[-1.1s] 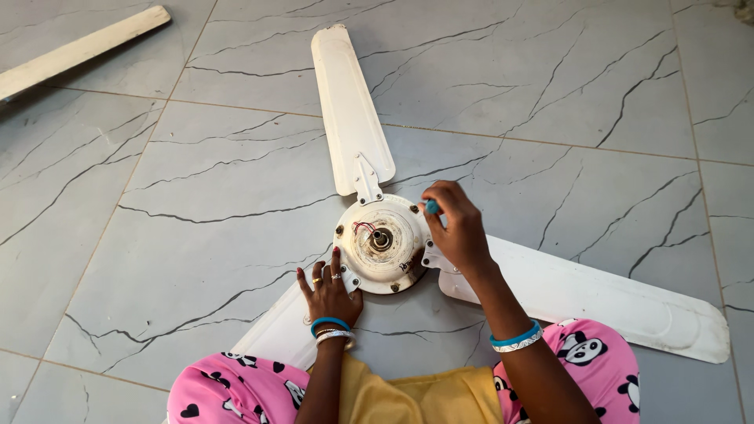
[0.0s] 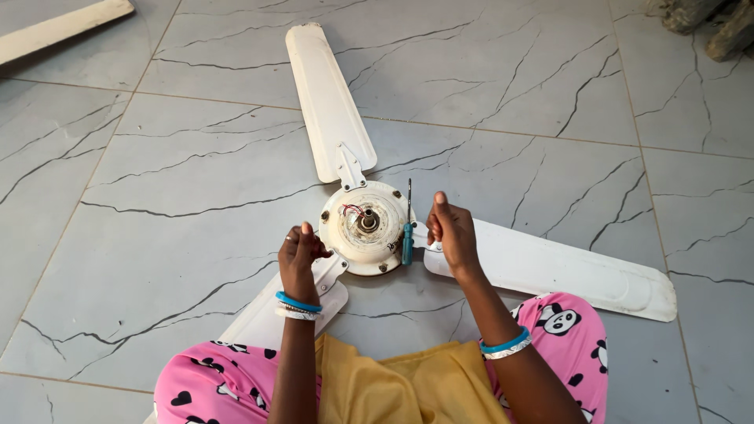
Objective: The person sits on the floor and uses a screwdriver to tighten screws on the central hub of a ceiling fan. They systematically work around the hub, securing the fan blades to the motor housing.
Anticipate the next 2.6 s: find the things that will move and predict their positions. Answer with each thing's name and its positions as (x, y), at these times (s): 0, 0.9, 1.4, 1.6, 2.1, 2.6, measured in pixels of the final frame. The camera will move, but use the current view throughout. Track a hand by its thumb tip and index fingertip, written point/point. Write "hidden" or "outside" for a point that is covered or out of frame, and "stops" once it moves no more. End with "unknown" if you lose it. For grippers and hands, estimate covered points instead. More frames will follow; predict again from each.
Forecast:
left hand: (304, 223)/(314, 240) (305, 184)/(315, 232) (314, 186)/(318, 235) (307, 188)/(314, 239) (311, 189)/(316, 240) (313, 184)/(317, 239)
right hand: (442, 196)/(439, 231) (463, 180)/(464, 225) (469, 178)/(470, 225) (468, 180)/(469, 226) (464, 180)/(467, 228) (461, 181)/(465, 228)

